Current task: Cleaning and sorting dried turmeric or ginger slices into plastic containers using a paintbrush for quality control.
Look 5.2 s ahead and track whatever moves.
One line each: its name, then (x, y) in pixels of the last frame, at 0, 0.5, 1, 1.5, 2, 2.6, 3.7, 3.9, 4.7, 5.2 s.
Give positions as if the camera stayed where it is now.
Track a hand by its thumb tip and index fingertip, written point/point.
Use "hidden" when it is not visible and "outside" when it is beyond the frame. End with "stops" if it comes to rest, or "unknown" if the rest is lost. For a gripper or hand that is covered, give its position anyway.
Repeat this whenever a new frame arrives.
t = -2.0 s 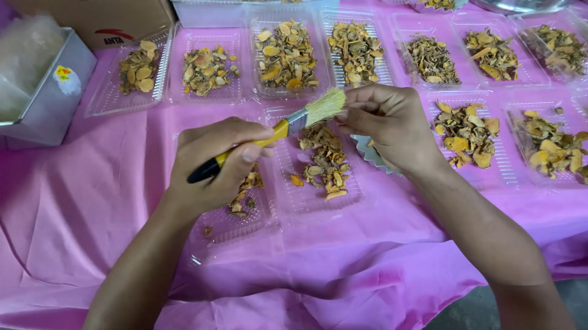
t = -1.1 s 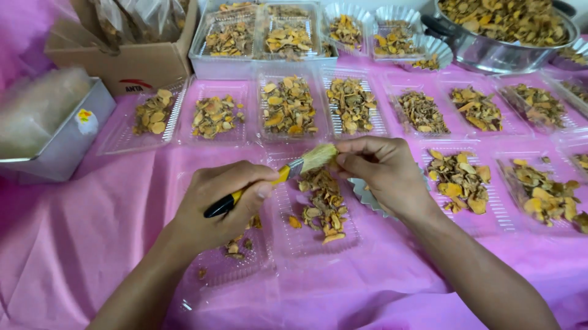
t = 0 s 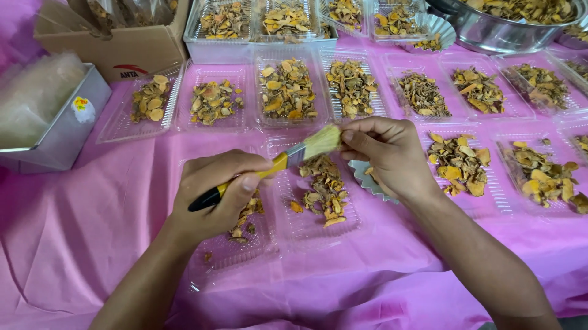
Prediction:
yellow-handled paintbrush: (271, 167) (270, 177) (267, 170) (268, 172) (274, 173) (272, 174) (265, 169) (262, 172) stops
left hand: (250, 175)/(273, 170) (261, 177)/(273, 186) (249, 170)/(270, 174) (248, 179)/(272, 171) (255, 177)/(277, 172) (252, 177)/(274, 172) (249, 172)/(267, 167) (247, 173)/(267, 172) (250, 173)/(265, 177) (252, 175)/(267, 177)
right hand: (345, 136)/(342, 131) (343, 140)/(338, 135) (342, 151)/(336, 137) (343, 146)/(342, 140) (353, 136)/(351, 133) (341, 149)/(340, 139) (350, 162)/(346, 159) (321, 190)/(311, 182) (314, 202)/(314, 203) (317, 187)/(319, 185)

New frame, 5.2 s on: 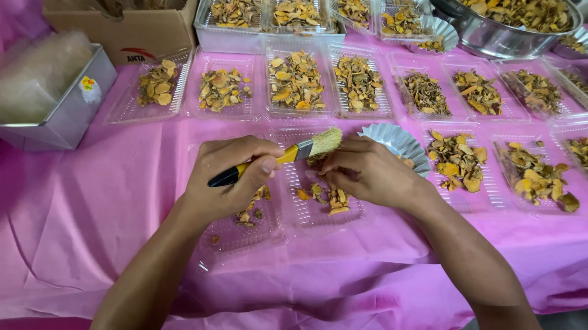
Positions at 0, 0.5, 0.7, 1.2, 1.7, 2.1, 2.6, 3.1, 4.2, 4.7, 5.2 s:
yellow-handled paintbrush: (279, 158) (280, 158) (279, 157) (273, 159) (282, 156) (285, 165) (280, 159) (274, 164) (270, 164) (269, 149) (265, 154)
dried turmeric slice: hidden hidden hidden (338, 150) (346, 139) (344, 143) (346, 137) (342, 136) (345, 153) stops
left hand: (270, 157)/(283, 160) (269, 156)/(282, 161) (268, 156)/(281, 161) (261, 156)/(273, 158) (269, 158)/(281, 154) (278, 161)/(285, 169) (269, 157)/(284, 163) (262, 152)/(275, 163) (251, 144)/(271, 160) (246, 141)/(269, 152) (238, 138)/(262, 149)
right hand: (325, 176)/(327, 174) (326, 173)/(327, 171) (328, 172)/(328, 169) (343, 155)/(336, 147) (343, 142)/(343, 137) (340, 144)/(339, 140) (344, 141)/(344, 137) (347, 142)/(347, 138) (347, 152)/(343, 152) stops

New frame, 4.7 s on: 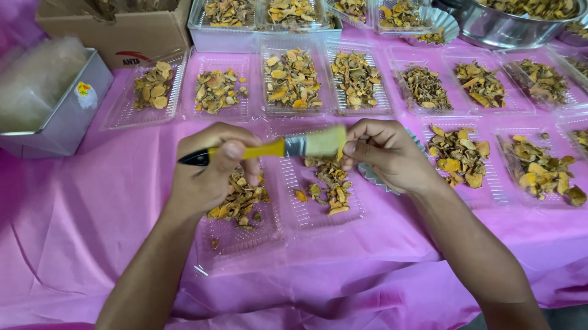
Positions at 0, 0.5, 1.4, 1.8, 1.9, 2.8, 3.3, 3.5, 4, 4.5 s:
yellow-handled paintbrush: (264, 149) (260, 155) (257, 149) (266, 158) (260, 165) (268, 160) (269, 169) (273, 164) (275, 157) (267, 149)
dried turmeric slice: (342, 149) (340, 148) (341, 146) (346, 147) (341, 149) (339, 135) (337, 134) (340, 133) (344, 137) (337, 140)
left hand: (239, 142)/(263, 152) (231, 138)/(257, 149) (231, 141)/(257, 144) (240, 146)/(265, 153) (237, 146)/(260, 159) (249, 152)/(266, 157) (259, 157)/(269, 166) (262, 157)/(277, 164) (256, 152)/(273, 159) (244, 154)/(266, 152)
right hand: (347, 149)/(341, 147) (345, 148)/(339, 146) (347, 145)/(343, 144) (346, 146)/(340, 144) (346, 147)/(340, 146) (342, 140)/(341, 139) stops

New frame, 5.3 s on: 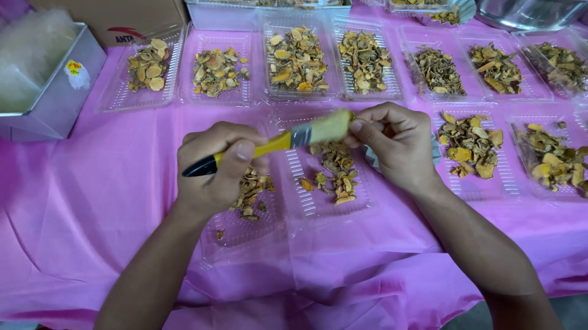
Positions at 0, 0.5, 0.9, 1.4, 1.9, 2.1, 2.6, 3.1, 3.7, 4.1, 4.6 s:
yellow-handled paintbrush: (269, 146) (254, 149) (266, 142) (250, 127) (254, 134) (251, 134) (250, 140) (245, 137) (242, 151) (250, 151) (265, 157)
dried turmeric slice: (350, 120) (350, 136) (348, 138) hidden hidden hidden hidden hidden hidden hidden hidden
dried turmeric slice: hidden hidden hidden hidden hidden hidden (328, 122) (334, 115) (334, 129) (346, 125) (347, 120)
left hand: (248, 143)/(265, 145) (230, 124)/(255, 140) (236, 129)/(266, 136) (219, 117)/(242, 122) (231, 122)/(250, 129) (229, 122)/(248, 131) (229, 134)/(245, 139) (215, 124)/(238, 132) (220, 133)/(241, 144) (219, 141)/(247, 147) (250, 146)/(268, 155)
right hand: (351, 124)/(350, 123) (352, 130)/(347, 129) (351, 134)/(347, 135) (362, 134)/(366, 137) (323, 153)/(333, 154) (317, 150)/(315, 142) (334, 129)/(329, 119) (335, 124)/(332, 101) (334, 140)/(332, 114) (347, 136)/(341, 114) (348, 130)/(346, 111)

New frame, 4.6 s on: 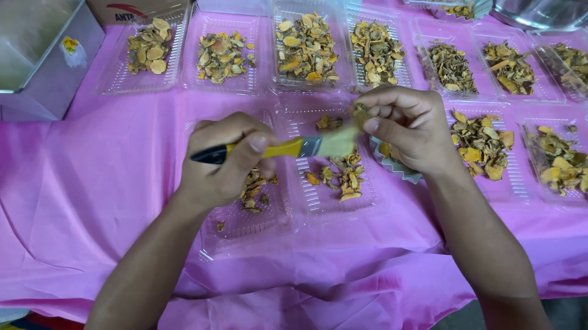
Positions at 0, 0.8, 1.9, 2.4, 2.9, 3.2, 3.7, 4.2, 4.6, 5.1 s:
yellow-handled paintbrush: (276, 149) (276, 140) (270, 134) (262, 153) (266, 152) (267, 154) (281, 143) (279, 139) (271, 140) (267, 148)
left hand: (260, 137)/(278, 147) (249, 132)/(278, 140) (238, 136)/(268, 134) (239, 137)/(262, 148) (246, 138)/(270, 143) (246, 137)/(266, 146) (259, 138)/(276, 146) (260, 141)/(274, 146) (247, 137)/(264, 139) (247, 138)/(264, 147)
right hand: (361, 125)/(359, 105) (355, 131)/(351, 112) (358, 134)/(359, 109) (354, 133)/(353, 106) (367, 123)/(362, 102) (359, 128)/(357, 106) (356, 128)/(352, 102) (348, 129)/(351, 85) (360, 130)/(356, 101) (363, 134)/(367, 88)

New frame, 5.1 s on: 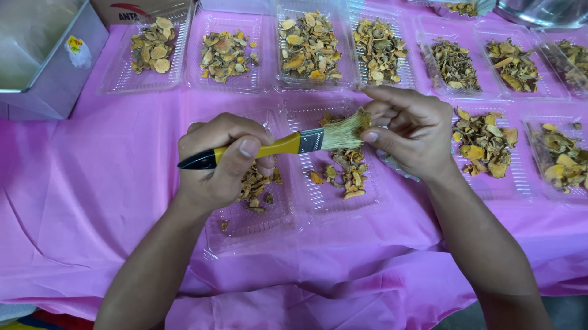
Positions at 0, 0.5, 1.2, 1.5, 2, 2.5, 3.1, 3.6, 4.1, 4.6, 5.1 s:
yellow-handled paintbrush: (273, 147) (283, 146) (279, 153) (280, 154) (294, 136) (282, 133) (285, 133) (275, 139) (278, 151) (290, 138) (286, 141)
dried turmeric slice: (363, 120) (367, 113) (367, 107) (360, 108) (365, 107) (366, 105) (366, 107) (365, 112) (362, 110) (365, 106) hidden
left hand: (253, 137)/(270, 146) (261, 150)/(278, 149) (263, 149)/(276, 154) (269, 154)/(277, 161) (276, 151)/(286, 139) (260, 145)/(274, 134) (260, 146)/(274, 131) (244, 141)/(266, 136) (257, 145)/(275, 144) (271, 143)/(283, 137) (267, 148)/(279, 137)
right hand: (367, 132)/(371, 86) (367, 118)/(351, 105) (363, 118)/(362, 92) (362, 119)/(359, 97) (360, 115)/(358, 87) (360, 115)/(362, 85) (361, 117)/(362, 91) (359, 124)/(358, 98) (362, 122)/(357, 97) (365, 117)/(363, 93) (407, 128)/(412, 130)

